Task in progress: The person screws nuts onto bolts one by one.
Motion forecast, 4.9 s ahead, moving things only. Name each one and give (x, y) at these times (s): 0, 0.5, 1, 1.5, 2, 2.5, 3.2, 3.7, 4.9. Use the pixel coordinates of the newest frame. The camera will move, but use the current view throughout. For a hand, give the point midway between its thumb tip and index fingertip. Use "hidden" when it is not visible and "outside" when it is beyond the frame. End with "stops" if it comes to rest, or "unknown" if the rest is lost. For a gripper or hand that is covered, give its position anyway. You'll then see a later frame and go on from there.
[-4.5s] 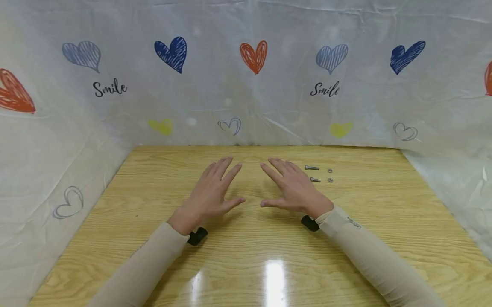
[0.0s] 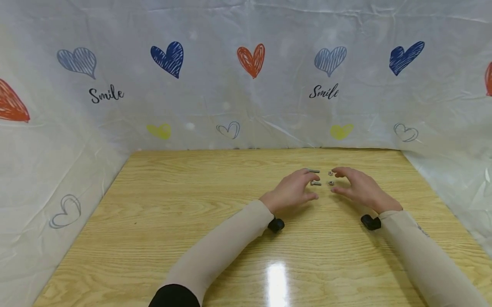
silver bolt: (316, 183) (316, 183) (316, 183) (316, 183) (316, 184) (316, 185) (316, 183) (313, 183) (294, 190)
small silver hex nut: (331, 183) (331, 183) (331, 183) (331, 181) hidden hidden (331, 182) hidden (312, 190)
left hand: (302, 187) (300, 183) (300, 182) (299, 183) (298, 184) (298, 184) (298, 182) (295, 183) (276, 190)
right hand: (315, 179) (314, 179) (313, 179) (312, 181) (313, 183) (314, 183) (314, 181) (311, 182) (295, 188)

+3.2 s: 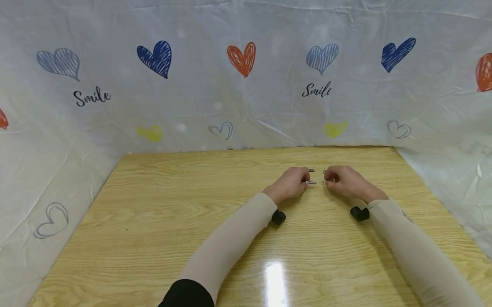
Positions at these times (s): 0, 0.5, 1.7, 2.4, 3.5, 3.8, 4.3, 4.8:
silver bolt: (311, 182) (308, 183) (288, 191) (277, 190) (261, 191) (259, 191) stops
small silver hex nut: (325, 182) hidden (307, 190) (293, 191) (274, 192) (269, 193) (265, 194) (264, 194)
left hand: (292, 182) (289, 183) (270, 190) (259, 191) (244, 192) (241, 192) stops
right hand: (309, 181) (306, 182) (290, 188) (277, 190) (258, 193) (254, 194) (251, 196) (249, 194)

